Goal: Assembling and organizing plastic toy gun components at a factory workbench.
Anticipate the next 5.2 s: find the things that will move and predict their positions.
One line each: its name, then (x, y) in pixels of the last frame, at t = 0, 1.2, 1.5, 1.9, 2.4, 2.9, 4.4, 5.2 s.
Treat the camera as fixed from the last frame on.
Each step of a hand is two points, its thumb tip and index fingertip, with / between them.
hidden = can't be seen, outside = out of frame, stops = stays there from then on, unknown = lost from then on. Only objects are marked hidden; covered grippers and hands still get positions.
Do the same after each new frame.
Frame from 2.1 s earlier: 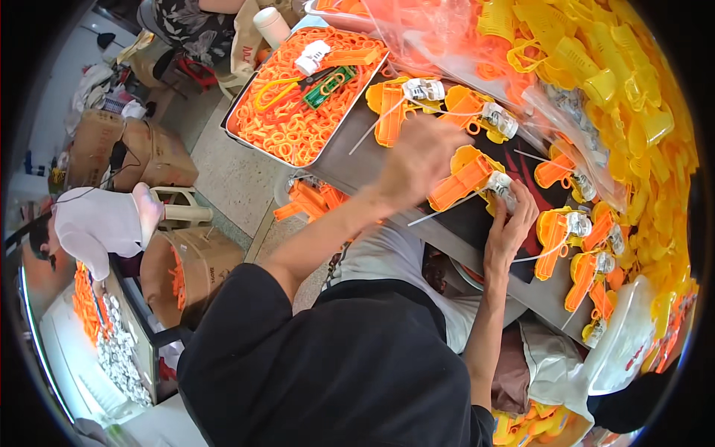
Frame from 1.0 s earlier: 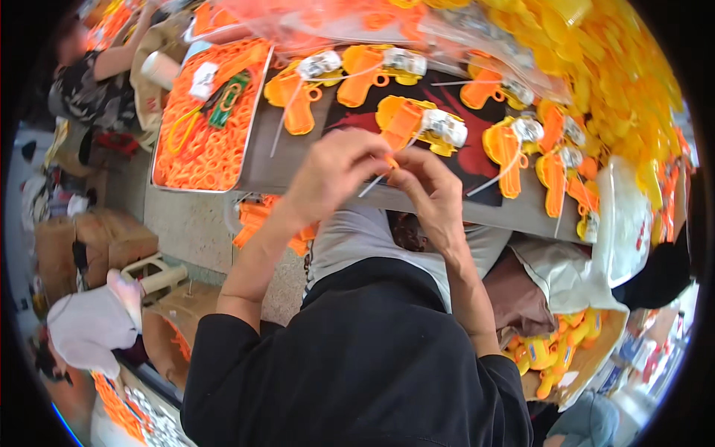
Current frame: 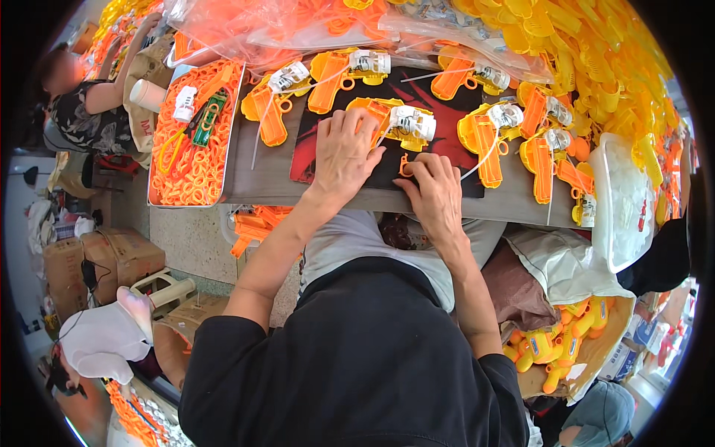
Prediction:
orange and yellow toy gun assembly: (385, 120) (385, 127) (390, 127) (381, 120) (380, 122) (384, 119) (393, 121) (369, 124)
small orange trigger ring: (406, 169) (390, 143) (389, 142) (376, 139) (376, 143) hidden hidden (361, 135)
left hand: (381, 148)/(376, 132) (391, 130)/(376, 117) (390, 130)/(376, 117) (384, 122)/(377, 111) (383, 132)/(378, 116) (383, 133)/(385, 119) (391, 121)/(402, 101) (378, 116)/(391, 89)
right hand: (404, 180)/(410, 171) (406, 166)/(393, 146) (389, 177)/(387, 153) (407, 136)/(415, 105) (405, 125)/(411, 104) (408, 127)/(418, 105) (408, 130)/(416, 95) (394, 144)/(422, 89)

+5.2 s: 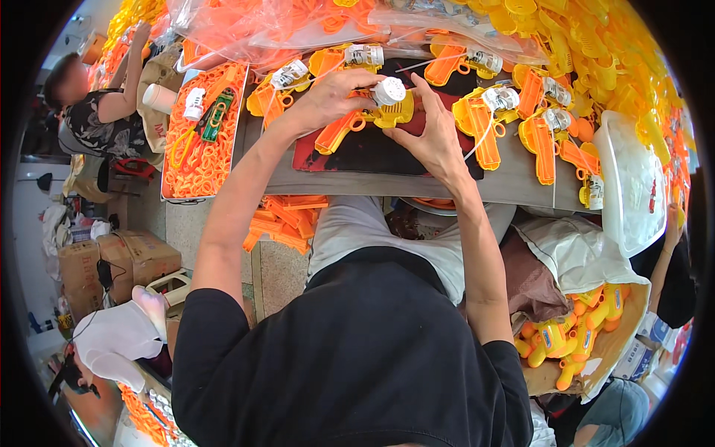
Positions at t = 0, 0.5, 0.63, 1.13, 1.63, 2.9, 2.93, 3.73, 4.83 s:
orange and yellow toy gun assembly: (363, 112) (373, 109) (369, 112) (368, 119) (371, 117) (354, 127) (353, 127) (406, 83) (406, 83)
small orange trigger ring: (357, 124) (362, 119) (364, 122) (370, 134) (375, 138) (360, 147) (360, 149) (396, 90) (396, 90)
orange and yellow toy gun assembly: (483, 118) (483, 118) (483, 118) (483, 118) (483, 118) (477, 130) (476, 128) (483, 90) (484, 90)
left hand: (373, 105)/(384, 78) (381, 104)/(402, 79) (377, 104)/(399, 77) (358, 90)/(364, 67) (366, 137)/(358, 129) (347, 169)/(345, 134) (348, 172)/(348, 137) (336, 24)/(350, 7) (461, 83)/(480, 74)
right hand: (391, 131)/(414, 76) (392, 123)/(419, 70) (385, 123)/(419, 71) (400, 140)/(416, 92) (404, 123)/(406, 99) (462, 163)/(480, 135) (458, 162)/(475, 134) (468, 114)/(472, 103) (464, 118)/(469, 109)

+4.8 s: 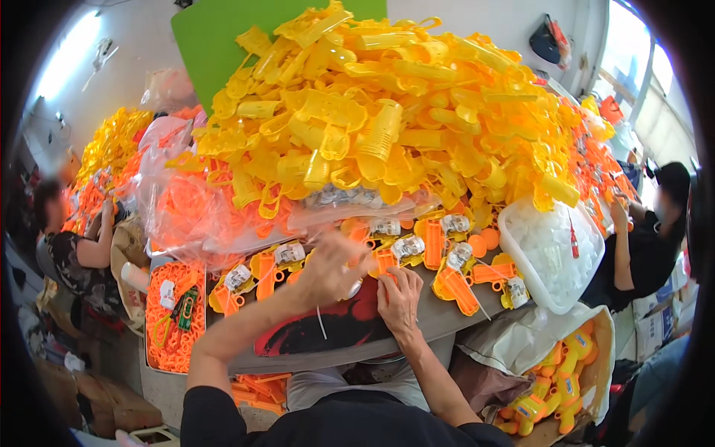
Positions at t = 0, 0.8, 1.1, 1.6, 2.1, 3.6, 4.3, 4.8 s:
left hand: (362, 271)/(372, 262) (308, 327)/(298, 313) (308, 327)/(299, 313) (309, 325)/(300, 313) (309, 327)/(302, 315) (301, 343)/(292, 333) (214, 388)/(210, 386) (229, 353)/(227, 353)
right hand: (381, 284)/(382, 277) (435, 250)/(437, 239) (488, 215)/(489, 206) (469, 124)/(470, 110) (502, 77)/(504, 71) (360, 290)/(358, 281) (361, 297)/(354, 289) (358, 296)/(353, 291)

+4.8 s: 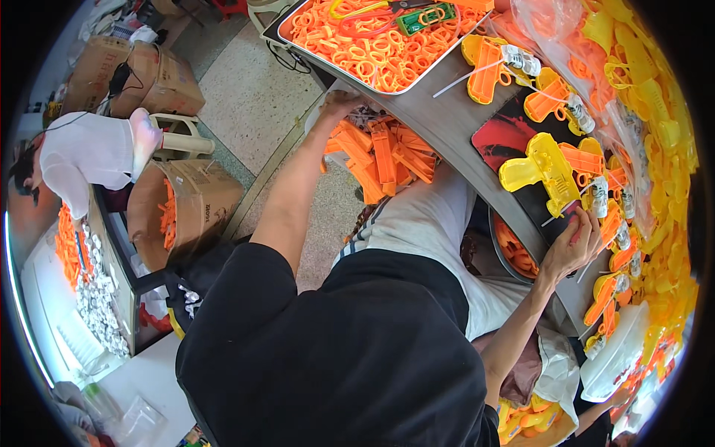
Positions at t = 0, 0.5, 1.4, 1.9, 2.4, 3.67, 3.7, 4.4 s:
white pump mechanism with tube: hidden (387, 115) (554, 304) (568, 270) (580, 233) stops
orange toy gun grip piece: hidden hidden (538, 265) (601, 261) (593, 263) (580, 253) (579, 254) (592, 205)
left hand: (389, 103)/(382, 100) (371, 123)/(367, 110) (539, 236)/(558, 217) (542, 167)/(541, 141) (540, 175)/(551, 155) (543, 185)/(543, 176) (544, 185)/(543, 176) (554, 176)/(550, 158)
right hand: (584, 234)/(588, 226) (586, 239)/(590, 230) (590, 295)/(572, 290) (561, 204)/(560, 202) (554, 212)/(555, 213) (578, 257)/(592, 251) (577, 265)/(592, 260) (575, 220)/(589, 203)

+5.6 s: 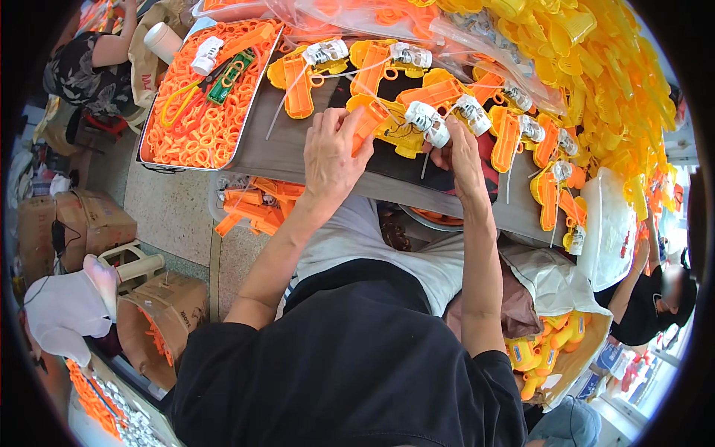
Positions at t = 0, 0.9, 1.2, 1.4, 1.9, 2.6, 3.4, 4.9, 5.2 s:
yellow toy gun shell half: (385, 125) (405, 137) (396, 133) (397, 132) (380, 122) (379, 119) (366, 118) (402, 140) (395, 130)
white pump mechanism with tube: (427, 123) (430, 127) (428, 125) (430, 125) (423, 127) (418, 129) (401, 134) (427, 123) (383, 110)
orange toy gun grip piece: (368, 123) (329, 148) (351, 152) (351, 151) (361, 125) (370, 126) (367, 134) (342, 166) (349, 156)
left hand: (367, 140)/(362, 109) (406, 116)/(401, 110) (420, 100)/(402, 100) (428, 97)/(409, 96) (374, 180)/(386, 146) (368, 143)/(364, 125) (367, 149)/(365, 131) (399, 130)/(424, 103) (380, 129)/(388, 94)
right hand: (452, 117)/(434, 129) (445, 118)/(436, 132) (444, 117)/(435, 132) (444, 117)/(434, 132) (441, 122)/(432, 129) (432, 121)/(433, 122) (388, 115)/(382, 109) (430, 129)/(441, 115) (405, 136)/(410, 131)

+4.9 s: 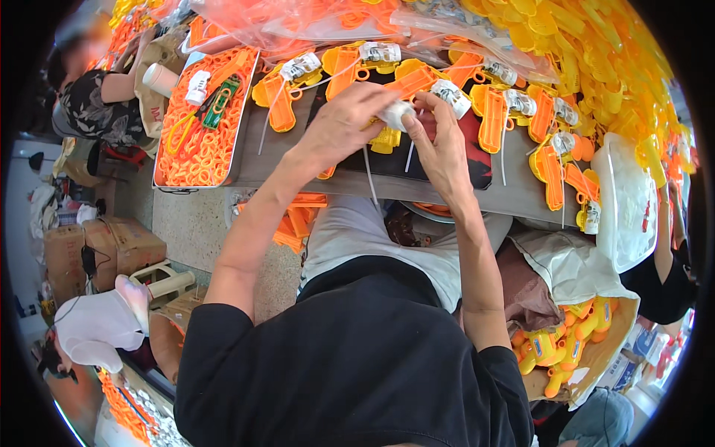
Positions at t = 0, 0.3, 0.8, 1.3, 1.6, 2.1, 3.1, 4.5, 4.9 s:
yellow toy gun shell half: (381, 135) (376, 127) (381, 125) (380, 129) (376, 129) (366, 132) (370, 117) (359, 129) (353, 134)
white pump mechanism with tube: (395, 114) (353, 110) (363, 115) (372, 117) (370, 111) (366, 107) (374, 102) (378, 129) (391, 130)
orange toy gun grip piece: (327, 169) (334, 159) (335, 165) (334, 165) (330, 156) (330, 152) (329, 143) (338, 145) (345, 151)
left hand: (379, 126)/(395, 96) (361, 129)/(361, 94) (363, 129)/(366, 96) (364, 130)/(375, 98) (365, 126)/(373, 93) (362, 122)/(370, 90) (361, 113)/(377, 88) (345, 124)/(349, 106) (280, 120)/(280, 111)
right hand: (405, 120)/(417, 104) (388, 131)/(393, 125) (371, 144)/(377, 132) (378, 154)/(386, 116) (392, 151)/(396, 105) (368, 148)/(397, 97) (372, 138)/(398, 85) (385, 163)/(390, 119) (399, 147)/(404, 113)

